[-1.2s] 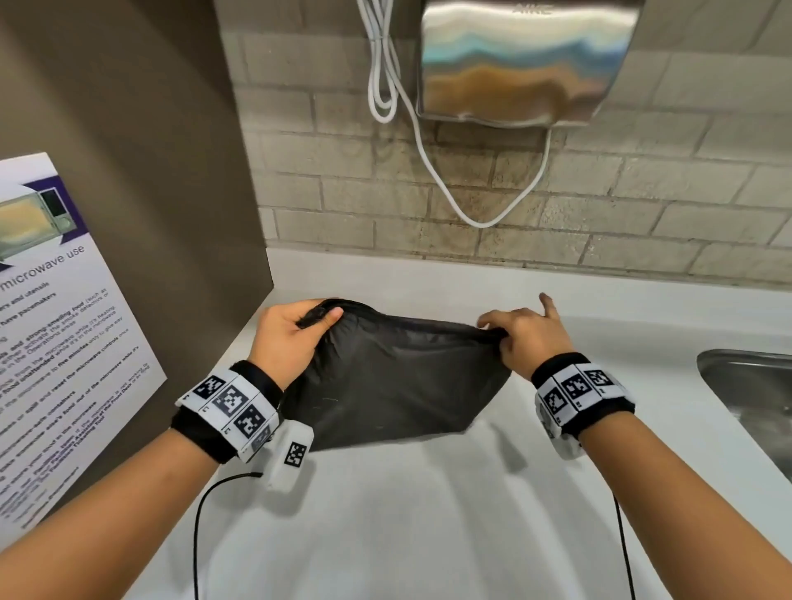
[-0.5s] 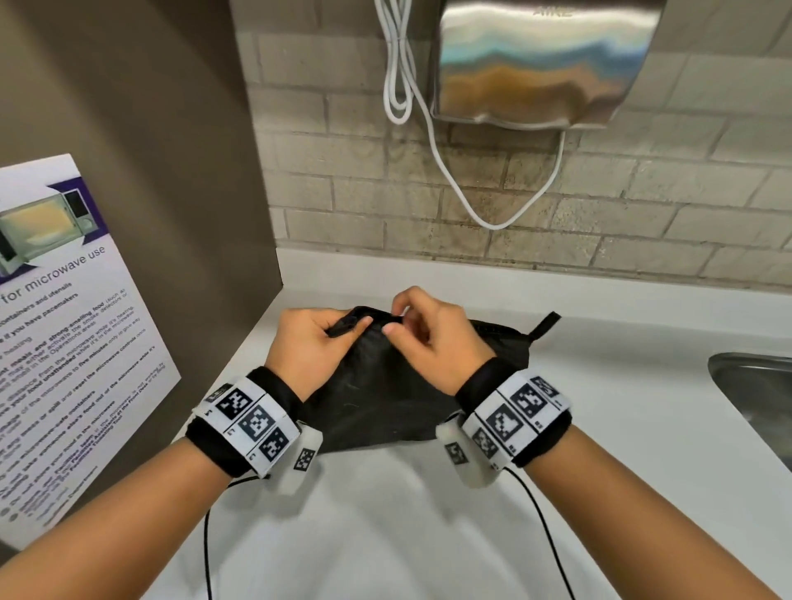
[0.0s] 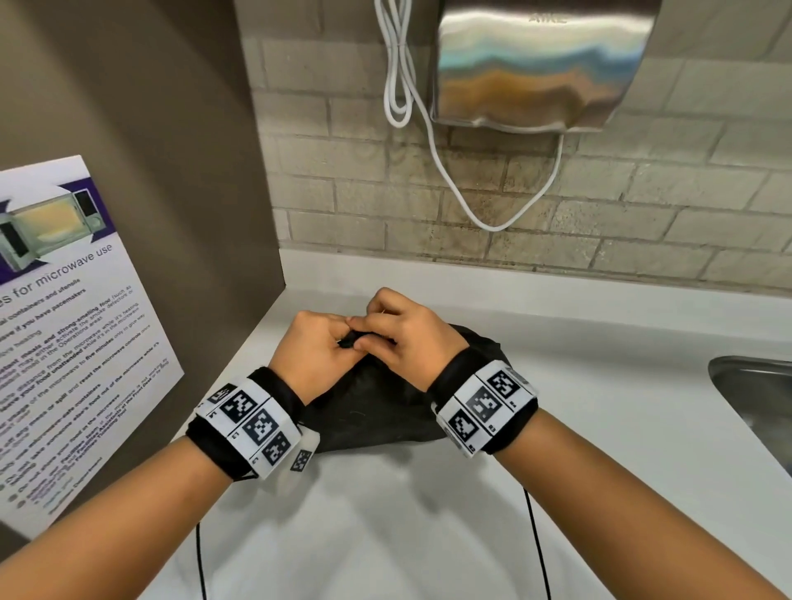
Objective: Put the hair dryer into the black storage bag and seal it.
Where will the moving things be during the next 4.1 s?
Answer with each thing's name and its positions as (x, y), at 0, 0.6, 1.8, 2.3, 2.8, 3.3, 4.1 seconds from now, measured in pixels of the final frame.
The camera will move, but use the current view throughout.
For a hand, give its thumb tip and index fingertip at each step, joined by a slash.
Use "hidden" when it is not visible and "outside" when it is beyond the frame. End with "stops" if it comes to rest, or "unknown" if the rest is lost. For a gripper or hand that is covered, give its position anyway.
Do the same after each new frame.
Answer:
black storage bag: (386, 393) (380, 397) (390, 363) (349, 362) (345, 335) (339, 321) (343, 321)
left hand: (368, 337)/(352, 356) (373, 334)/(384, 319) (306, 326)/(320, 299) (272, 303)/(286, 299) (307, 282)/(286, 275) (302, 269)/(283, 272) (308, 296)/(301, 267)
right hand: (355, 339)/(349, 327) (387, 311)/(392, 319) (510, 317)/(487, 317) (463, 318)/(438, 330) (430, 296)/(415, 299) (407, 288)/(406, 272) (404, 317)/(396, 317)

